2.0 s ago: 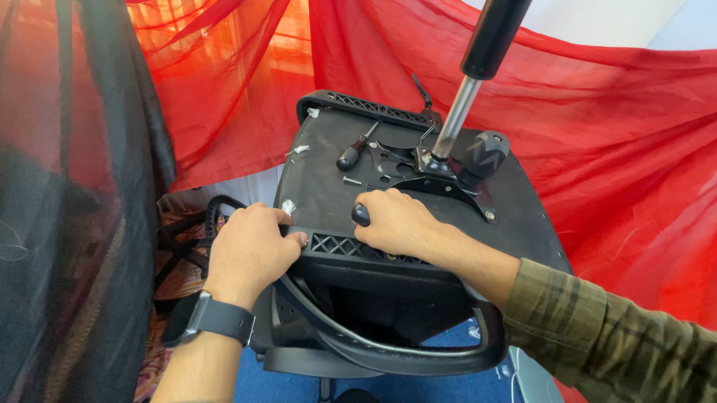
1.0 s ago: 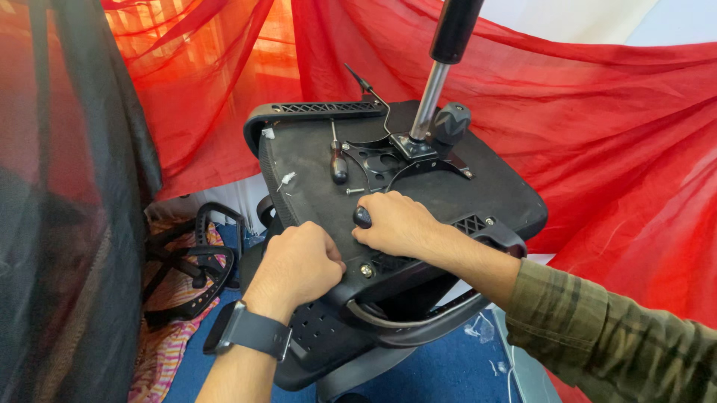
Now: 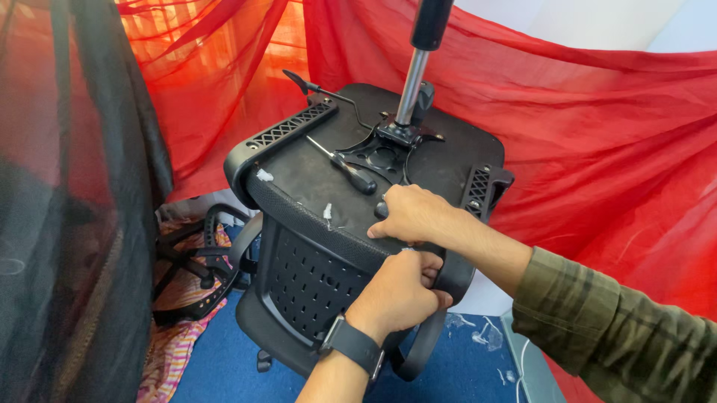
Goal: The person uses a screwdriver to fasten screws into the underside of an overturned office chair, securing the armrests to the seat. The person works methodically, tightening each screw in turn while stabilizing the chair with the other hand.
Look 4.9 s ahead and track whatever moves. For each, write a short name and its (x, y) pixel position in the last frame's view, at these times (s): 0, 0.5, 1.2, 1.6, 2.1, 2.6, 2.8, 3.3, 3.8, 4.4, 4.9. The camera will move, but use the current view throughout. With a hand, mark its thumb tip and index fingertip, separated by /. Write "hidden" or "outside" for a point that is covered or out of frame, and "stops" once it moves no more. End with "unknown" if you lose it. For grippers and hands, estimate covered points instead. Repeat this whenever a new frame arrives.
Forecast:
black office chair: (364, 196) (356, 197) (354, 196) (351, 197) (350, 194) (365, 191) (374, 190) (413, 193) stops
large screwdriver with black ribbed handle: (382, 210) (383, 214) (379, 220) (381, 220) (391, 221) (421, 213) (434, 209) (447, 213) (448, 216) stops
left hand: (449, 303)/(448, 285) (297, 213)/(283, 229) (287, 211)/(295, 222) (287, 214)/(291, 224) (293, 223)/(299, 233) (330, 234)/(337, 244) (353, 235)/(362, 248) (435, 240)/(435, 250) (398, 289)/(377, 322) (356, 228)/(340, 245) (344, 223)/(330, 242)
right hand: (373, 238)/(398, 225) (380, 252)/(404, 232) (382, 259)/(397, 227) (381, 257)/(394, 224) (392, 259)/(408, 232) (431, 248)/(437, 221) (440, 241)/(448, 216) (449, 235)/(450, 215) (449, 247)/(448, 217) stops

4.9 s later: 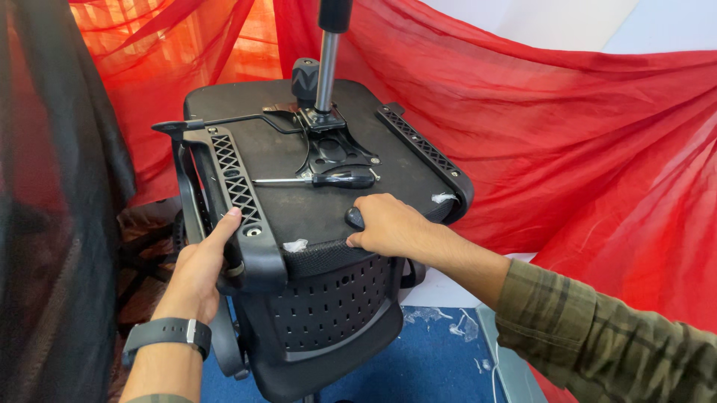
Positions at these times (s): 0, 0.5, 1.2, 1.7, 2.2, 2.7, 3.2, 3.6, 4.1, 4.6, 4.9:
black office chair: (316, 194) (303, 190) (252, 188) (241, 184) (239, 186) (240, 185) (242, 183) (243, 184) stops
large screwdriver with black ribbed handle: (355, 217) (344, 213) (331, 225) (332, 227) (331, 230) (339, 230) (332, 247) (333, 249) (333, 248) (331, 220) (332, 226)
left hand: (237, 215)/(239, 235) (254, 222)/(261, 247) (279, 242)/(290, 258) (279, 242)/(291, 248) (278, 242)/(282, 247) (287, 239)/(289, 240) (280, 232)/(287, 239) (286, 235)/(289, 242) (290, 239)/(295, 244) stops
right hand: (348, 245)/(361, 216) (338, 231)/(344, 221) (315, 251)/(312, 242) (316, 256)/(310, 240) (314, 257)/(307, 235) (322, 267)/(317, 236) (317, 280)/(323, 241) (319, 281)/(324, 242) (312, 281)/(321, 246) (317, 241)/(311, 234) (320, 247)/(306, 238)

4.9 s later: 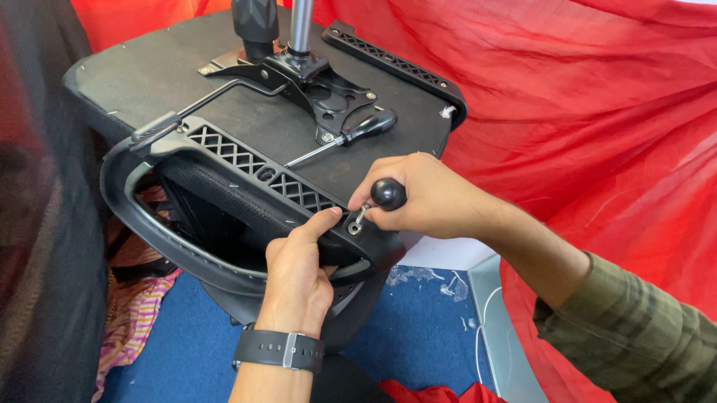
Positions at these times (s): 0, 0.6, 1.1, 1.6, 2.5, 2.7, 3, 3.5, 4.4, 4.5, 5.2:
black office chair: (280, 148) (278, 149) (281, 157) (287, 159) (289, 159) (289, 160) stops
large screwdriver with black ribbed handle: (388, 195) (380, 202) (371, 207) (373, 215) (372, 213) (371, 209) (374, 224) (371, 222) (383, 216) (382, 216) (376, 209)
silver screw: (360, 217) (357, 224) (354, 232) (355, 234) (358, 238) stops
right hand: (376, 219)/(357, 208) (369, 222)/(359, 216) (360, 234)/(367, 222) (357, 244)/(361, 220) (359, 233)/(376, 223) (353, 231)/(384, 220) (359, 245)/(357, 228) (351, 251)/(357, 226) (371, 240)/(370, 226) (367, 239)/(369, 227) (362, 241)/(387, 231)

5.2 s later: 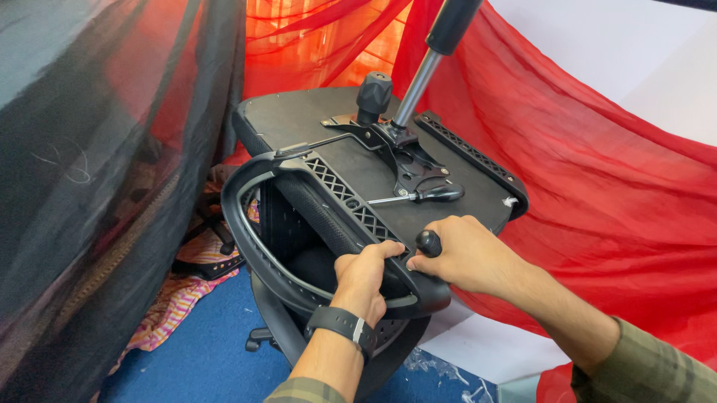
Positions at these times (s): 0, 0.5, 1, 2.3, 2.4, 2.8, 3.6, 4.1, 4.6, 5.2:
large screwdriver with black ribbed handle: (429, 243) (427, 243) (426, 247) (425, 251) (426, 253) (427, 246) (427, 244) (440, 204) (456, 184) (468, 175)
right hand: (411, 266)/(433, 265) (414, 266)/(423, 258) (414, 269)/(420, 259) (409, 270)/(419, 259) (414, 272)/(415, 261) (415, 268)/(428, 263) (414, 264)/(425, 263) (434, 231)/(415, 189) (451, 186)/(459, 125) (458, 186)/(478, 115)

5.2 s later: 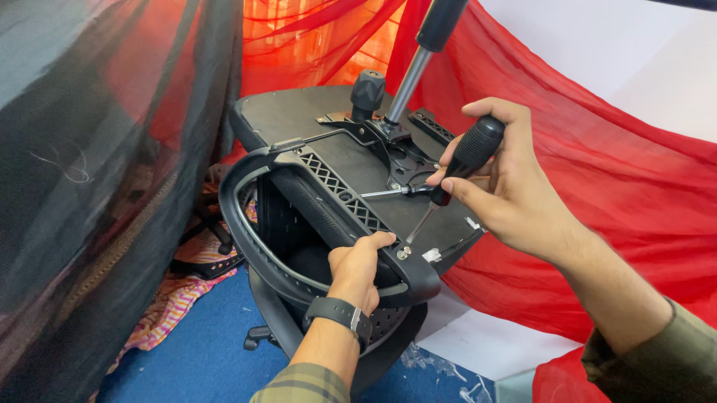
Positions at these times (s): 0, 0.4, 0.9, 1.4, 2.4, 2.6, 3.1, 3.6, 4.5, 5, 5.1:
large screwdriver with black ribbed handle: (459, 171) (487, 172) (486, 175) (488, 178) (473, 179) (469, 177) (475, 180) (473, 176) (473, 180) (479, 183) (479, 184)
right hand: (449, 182)/(469, 111) (477, 178)/(517, 115) (477, 180)/(518, 117) (476, 181)/(517, 118) (463, 167)/(487, 132) (467, 156)/(494, 130) (477, 168)/(496, 136) (482, 162)/(482, 128) (470, 166)/(499, 142) (481, 173)/(499, 141) (473, 174)/(502, 147)

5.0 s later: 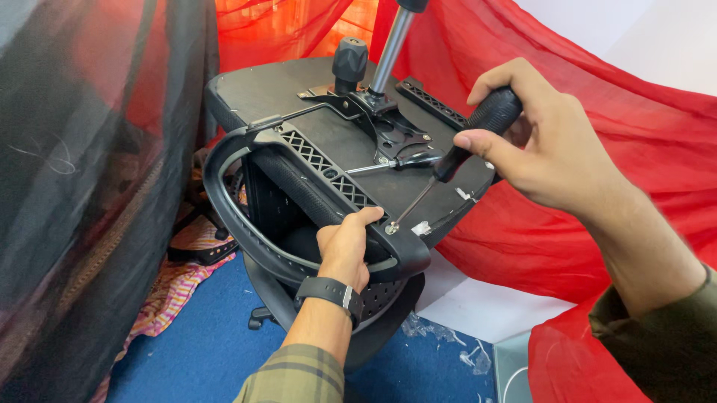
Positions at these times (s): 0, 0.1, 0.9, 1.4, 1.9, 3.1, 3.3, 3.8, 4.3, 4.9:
right hand: (463, 140)/(481, 104) (455, 141)/(484, 111) (484, 114)/(477, 100) (490, 102)/(477, 91) (484, 97)/(484, 107) (474, 108)/(462, 94) (451, 112)/(469, 104) (458, 108)/(476, 83) (467, 109)/(478, 104) (463, 117)/(477, 108)

